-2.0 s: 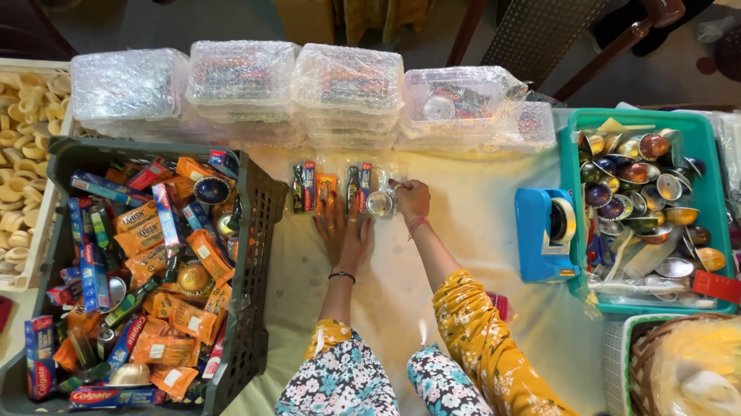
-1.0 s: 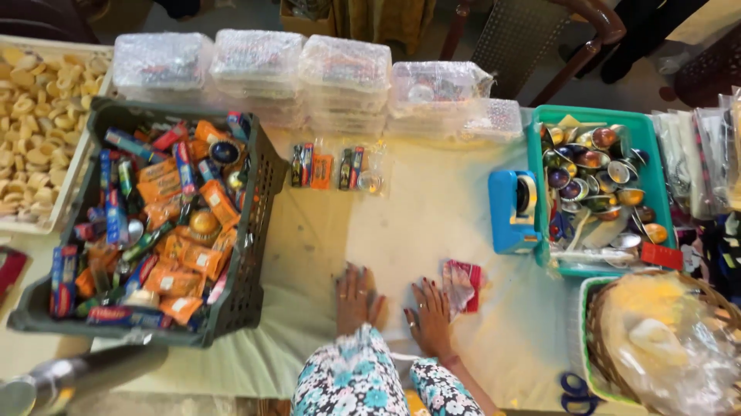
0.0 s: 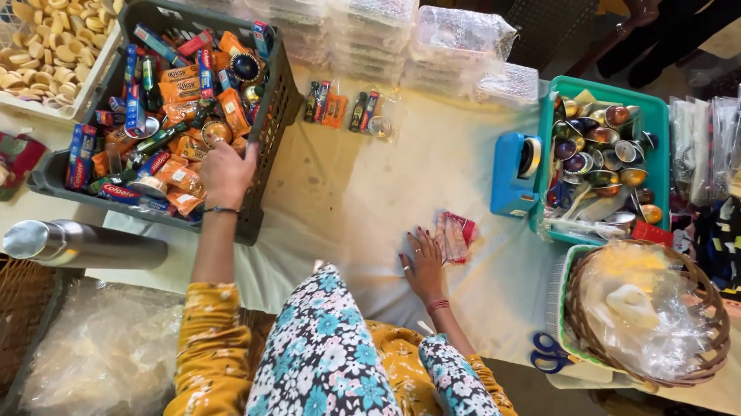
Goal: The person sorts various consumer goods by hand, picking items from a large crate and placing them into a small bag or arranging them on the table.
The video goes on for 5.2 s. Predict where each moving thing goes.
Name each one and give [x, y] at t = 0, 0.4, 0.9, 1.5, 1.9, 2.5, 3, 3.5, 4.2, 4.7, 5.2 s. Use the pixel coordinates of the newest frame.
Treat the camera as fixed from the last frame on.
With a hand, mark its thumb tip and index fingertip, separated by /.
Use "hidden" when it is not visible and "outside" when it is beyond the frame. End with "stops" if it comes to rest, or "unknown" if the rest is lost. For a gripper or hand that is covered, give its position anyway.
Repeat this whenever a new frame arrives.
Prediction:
black and green tube: hidden hidden hidden hidden [397, 233] [399, 231] [399, 231] [399, 231] [404, 221] [371, 210] [349, 207]
orange sachet: hidden hidden hidden [219, 114] [389, 246] [391, 248] [391, 248] [391, 248] [368, 230] [358, 232] [353, 223]
orange sachet: hidden hidden hidden hidden hidden hidden hidden [312, 195] [398, 223] [392, 219] [348, 199]
left hand: [250, 144]/[209, 141] [192, 154]/[198, 143] [181, 147]/[169, 133] [232, 130]/[233, 118] [390, 235]/[388, 228] [294, 159]/[289, 155] [251, 175]/[232, 170] [313, 188]/[319, 180] [405, 230]/[401, 220] [396, 227]/[391, 212] [353, 205]/[354, 191]
right hand: [402, 255]/[410, 233] [404, 255]/[411, 234] [404, 258]/[411, 236] [405, 260]/[411, 238] [405, 257]/[425, 232] [407, 258]/[420, 234] [409, 257]/[421, 234] [410, 256]/[422, 232] [442, 248]/[463, 227] [442, 251]/[459, 233] [440, 250]/[458, 233]

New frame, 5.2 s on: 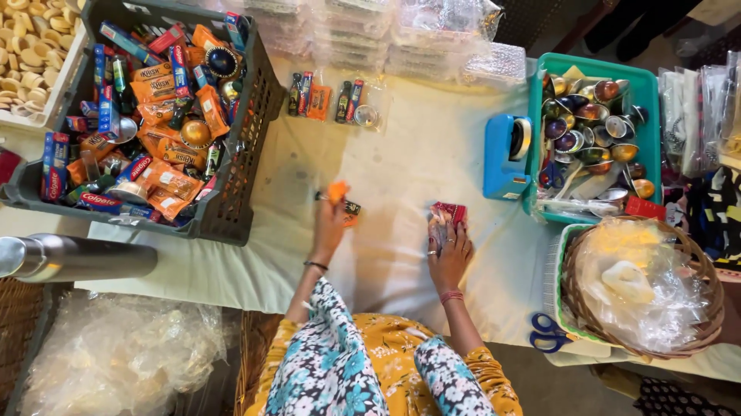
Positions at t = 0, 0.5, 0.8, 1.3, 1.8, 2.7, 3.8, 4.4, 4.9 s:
red and clear plastic wrapper: [447, 221] [447, 220] [444, 220] [448, 220] [449, 223] [448, 225] [411, 199] [392, 201] [396, 196]
small Colgate toothpaste box: [179, 72] [179, 72] [179, 72] [179, 72] [179, 72] [186, 75] [385, 196] [381, 194] [384, 189]
orange sachet: [337, 192] [156, 116] hidden hidden hidden hidden hidden hidden hidden
black and green tube: [179, 113] [174, 110] [172, 108] [333, 180] [355, 194] [178, 151] stops
left hand: [343, 198]/[343, 184] [192, 136]/[180, 138] [179, 108]/[162, 120] [327, 192]/[320, 192] [345, 204]/[339, 198] [201, 93]/[193, 87] [389, 196]/[385, 193] [370, 187]/[375, 174] [374, 184]/[386, 169]
right hand: [433, 239]/[450, 221] [433, 239]/[450, 221] [433, 238]/[450, 219] [436, 238]/[453, 221] [439, 236]/[451, 228] [440, 238]/[453, 228] [410, 207]/[415, 186] [381, 226]/[378, 206] [393, 225]/[380, 204]

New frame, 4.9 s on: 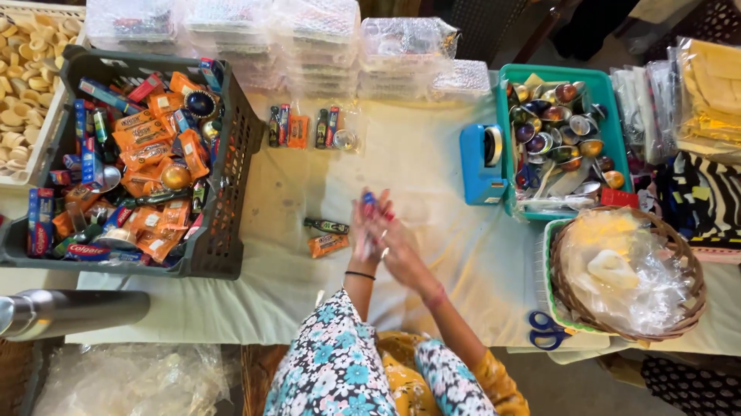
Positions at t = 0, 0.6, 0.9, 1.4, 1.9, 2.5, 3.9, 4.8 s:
red and clear plastic wrapper: [381, 214] [384, 226] [375, 211] [394, 204] [398, 198] [404, 185] [393, 243] [409, 219]
small Colgate toothpaste box: [368, 208] [369, 203] [370, 201] hidden hidden [396, 193] [395, 207] [367, 226]
left hand: [359, 205]/[369, 189] [376, 205]/[383, 194] [362, 201]/[364, 187] [383, 201]/[386, 182] [392, 206]/[394, 188] [380, 195]/[397, 183] [396, 201]/[396, 195] [367, 191]/[373, 195]
right hand: [382, 242]/[367, 223] [394, 219]/[390, 204] [384, 240]/[375, 222] [397, 226]/[395, 196] [406, 230]/[401, 194] [404, 213]/[406, 183] [409, 231]/[397, 225] [433, 209]/[419, 198]

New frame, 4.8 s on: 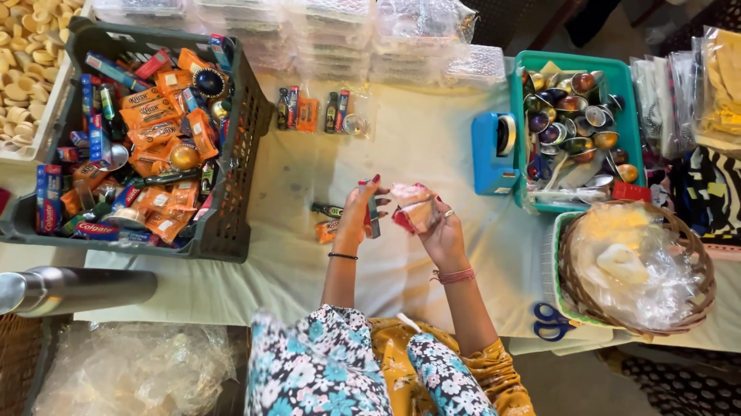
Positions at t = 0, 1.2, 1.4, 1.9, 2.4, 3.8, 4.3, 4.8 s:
red and clear plastic wrapper: [415, 209] [418, 194] [396, 205] [408, 227] [416, 214] [405, 204] [410, 225] [413, 225]
small Colgate toothpaste box: [372, 215] [387, 209] [385, 202] [412, 228] [418, 229] [387, 197] [409, 239] [418, 234]
left hand: [373, 179]/[379, 183] [376, 179]/[386, 185] [383, 177]/[393, 176] [408, 193]/[421, 194] [415, 200]/[428, 199] [401, 185]/[387, 179] [402, 190]/[411, 190] [417, 198]/[417, 201]
right hand: [440, 200]/[426, 188] [427, 196]/[429, 193] [397, 211]/[397, 219] [417, 210]/[406, 224] [423, 202]/[408, 213] [407, 217]/[410, 197] [416, 209]/[404, 214] [426, 213]/[409, 209]

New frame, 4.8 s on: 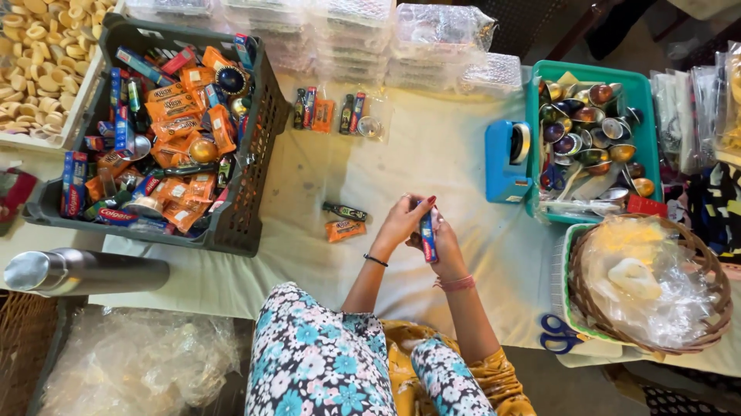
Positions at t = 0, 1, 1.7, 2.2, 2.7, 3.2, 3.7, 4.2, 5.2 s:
red and clear plastic wrapper: [424, 226] [455, 214] [459, 219] [448, 217] [443, 220] [442, 219] [447, 217] [438, 214] [452, 203]
small Colgate toothpaste box: [428, 236] [448, 221] [445, 232] [459, 202] [450, 197] [455, 196] [454, 202] [455, 195] [439, 220]
left hand: [428, 200]/[428, 203] [443, 236]/[437, 232] [438, 236]/[436, 236] [444, 234]/[436, 220] [437, 219]/[429, 224] [435, 215]/[430, 229] [431, 212]/[431, 232] [438, 215]/[425, 222] [430, 212]/[426, 234]
right hand: [437, 215]/[420, 211] [471, 206]/[461, 204] [474, 202]/[461, 204] [463, 204]/[448, 194] [452, 206]/[438, 199] [457, 206]/[440, 198] [463, 196]/[448, 187] [455, 202]/[443, 192] [470, 188]/[450, 185]

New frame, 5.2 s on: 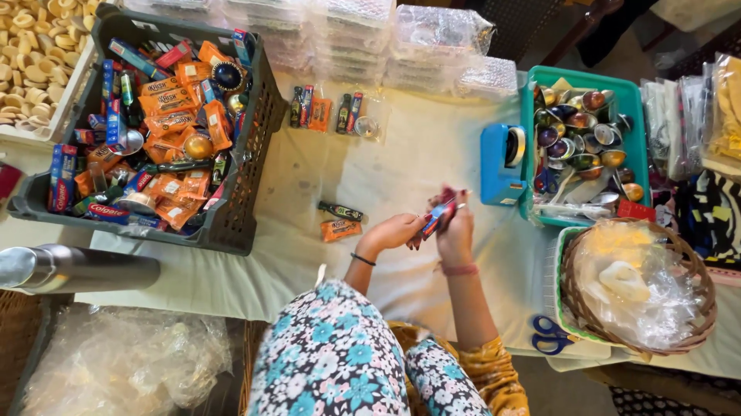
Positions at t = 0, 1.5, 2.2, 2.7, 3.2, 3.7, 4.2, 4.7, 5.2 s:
red and clear plastic wrapper: [446, 206] [436, 184] [466, 215] [443, 229] [420, 218] [429, 203] [426, 192] [416, 180] [423, 181]
small Colgate toothpaste box: [433, 222] [439, 179] [446, 233] [439, 209] [412, 196] [421, 214] [419, 220] [390, 175] [409, 178]
left hand: [424, 214]/[419, 236] [439, 213]/[426, 207] [440, 251]/[429, 234] [447, 248]/[451, 227] [406, 220]/[407, 210] [420, 241]/[408, 227] [417, 240]/[407, 223] [389, 197]/[385, 185] [408, 203]/[397, 186]
right hand: [464, 190]/[444, 188] [453, 171]/[431, 172] [477, 207]/[461, 211] [453, 223]/[434, 210] [438, 212]/[426, 208] [437, 198]/[422, 192] [435, 187]/[418, 178] [421, 191]/[420, 173] [416, 182]/[414, 169]

